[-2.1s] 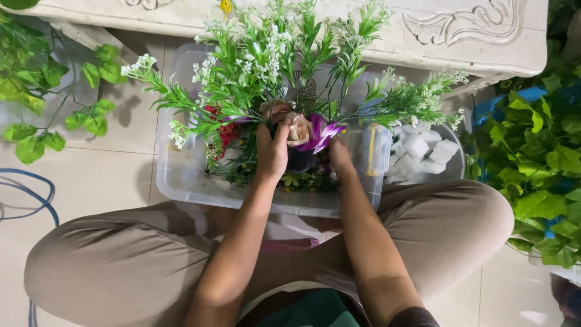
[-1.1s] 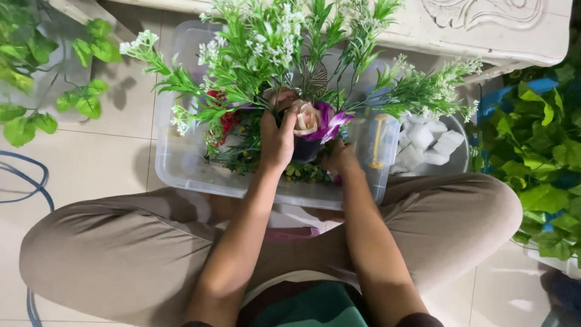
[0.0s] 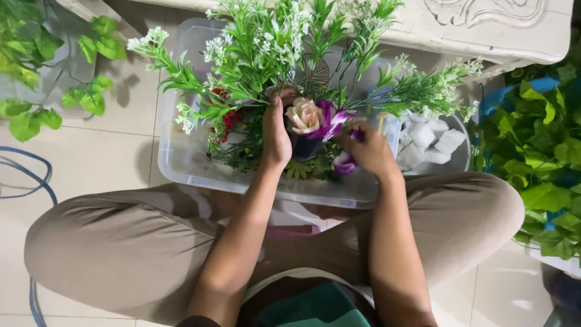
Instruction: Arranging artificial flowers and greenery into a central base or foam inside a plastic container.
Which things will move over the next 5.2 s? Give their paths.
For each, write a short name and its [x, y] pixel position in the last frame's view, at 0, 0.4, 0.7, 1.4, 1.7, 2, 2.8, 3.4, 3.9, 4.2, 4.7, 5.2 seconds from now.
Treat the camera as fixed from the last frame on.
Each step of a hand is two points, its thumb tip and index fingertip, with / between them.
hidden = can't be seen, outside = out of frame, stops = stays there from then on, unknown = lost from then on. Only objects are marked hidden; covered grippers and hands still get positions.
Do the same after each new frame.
purple and white flower head: [344, 163] [348, 152] [345, 159] [334, 179] stops
right hand: [341, 139]/[343, 136] [354, 124]/[354, 124] [339, 129]/[339, 119] [309, 159]/[321, 166] [320, 157]/[325, 152] [315, 172]/[317, 162] [308, 182]/[313, 161] [335, 156]/[328, 157] [308, 180]/[315, 168] [309, 178]/[313, 172] [316, 167]/[315, 152] [316, 151]/[320, 161]

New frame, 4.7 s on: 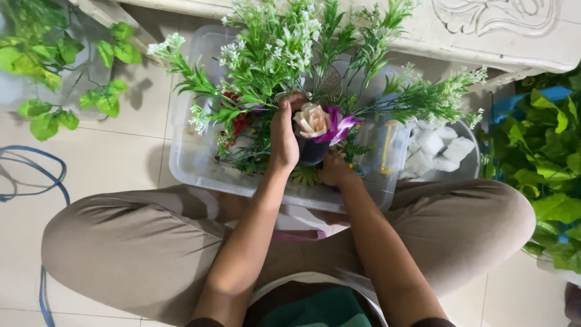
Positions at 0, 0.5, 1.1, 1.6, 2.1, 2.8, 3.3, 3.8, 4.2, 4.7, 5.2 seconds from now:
right hand: [321, 169]/[319, 154] [320, 153]/[325, 163] [315, 194]/[319, 180] [337, 138]/[351, 125] [303, 148]/[308, 151] [318, 152]/[331, 148] [349, 124]/[347, 133] [351, 119]/[345, 134] [328, 129]/[330, 133] [300, 152]/[313, 153] [315, 141]/[323, 144]

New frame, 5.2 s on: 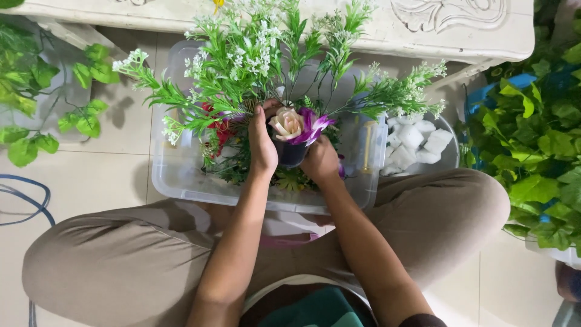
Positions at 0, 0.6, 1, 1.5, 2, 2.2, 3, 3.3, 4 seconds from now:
right hand: [299, 149]/[307, 152] [293, 156]/[298, 134] [321, 131]/[324, 128] [315, 135]/[322, 138] [332, 134]/[330, 132] [333, 133]/[339, 124] [311, 142]/[315, 140] [314, 139]/[322, 137] [308, 151]/[309, 148]

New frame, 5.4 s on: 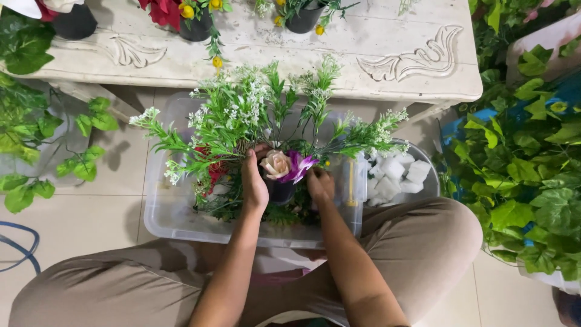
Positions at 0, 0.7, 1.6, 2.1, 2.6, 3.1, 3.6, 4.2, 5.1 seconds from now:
green sprig with yellow buds: [325, 163] [325, 163] [325, 163] [325, 163] [324, 162] [314, 141] [315, 166] [318, 164] [318, 141]
right hand: [309, 167]/[313, 169] [308, 173]/[314, 170] [307, 168]/[315, 173] [307, 170]/[313, 174] [317, 164]/[323, 165] [319, 164]/[330, 154] [320, 176]/[319, 173] [316, 175]/[319, 172] [320, 170]/[324, 170]

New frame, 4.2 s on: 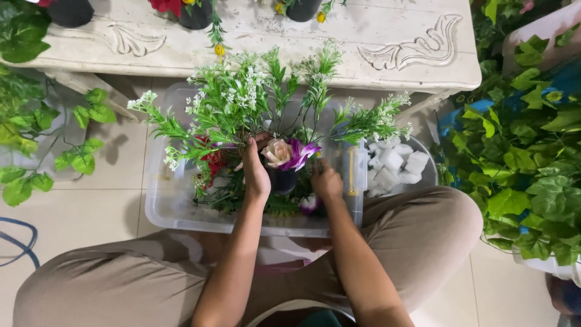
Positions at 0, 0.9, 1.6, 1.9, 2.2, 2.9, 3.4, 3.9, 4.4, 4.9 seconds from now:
green sprig with yellow buds: [317, 157] [316, 134] hidden hidden hidden hidden hidden hidden hidden hidden
right hand: [314, 168]/[318, 165] [318, 163]/[323, 163] [303, 164]/[301, 167] [317, 154]/[308, 166] [303, 167]/[297, 167] [309, 157]/[303, 159] [291, 174]/[291, 176] [299, 174]/[295, 177] [295, 173]/[295, 168] [326, 164]/[328, 159]

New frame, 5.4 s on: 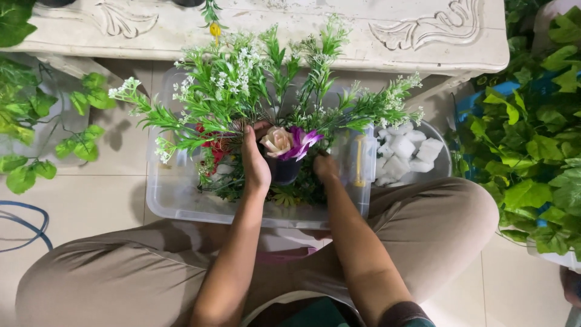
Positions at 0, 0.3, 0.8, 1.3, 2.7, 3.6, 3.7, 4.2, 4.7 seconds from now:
green sprig with orange bud: hidden [339, 128] [354, 132] [366, 105] [288, 128] [294, 125] [286, 127] [290, 131] [292, 126]
left hand: [251, 125]/[273, 120] [252, 125]/[275, 122] [252, 124]/[275, 123] [255, 118]/[275, 115] [257, 121]/[275, 117] [262, 119]/[270, 124] stops
right hand: [317, 158]/[317, 155] [334, 146]/[330, 140] [333, 161]/[346, 150] [327, 153]/[339, 146] [289, 144]/[287, 130] [291, 127]/[297, 126] [281, 133]/[289, 132] [285, 143]/[297, 139] [288, 144]/[297, 135]

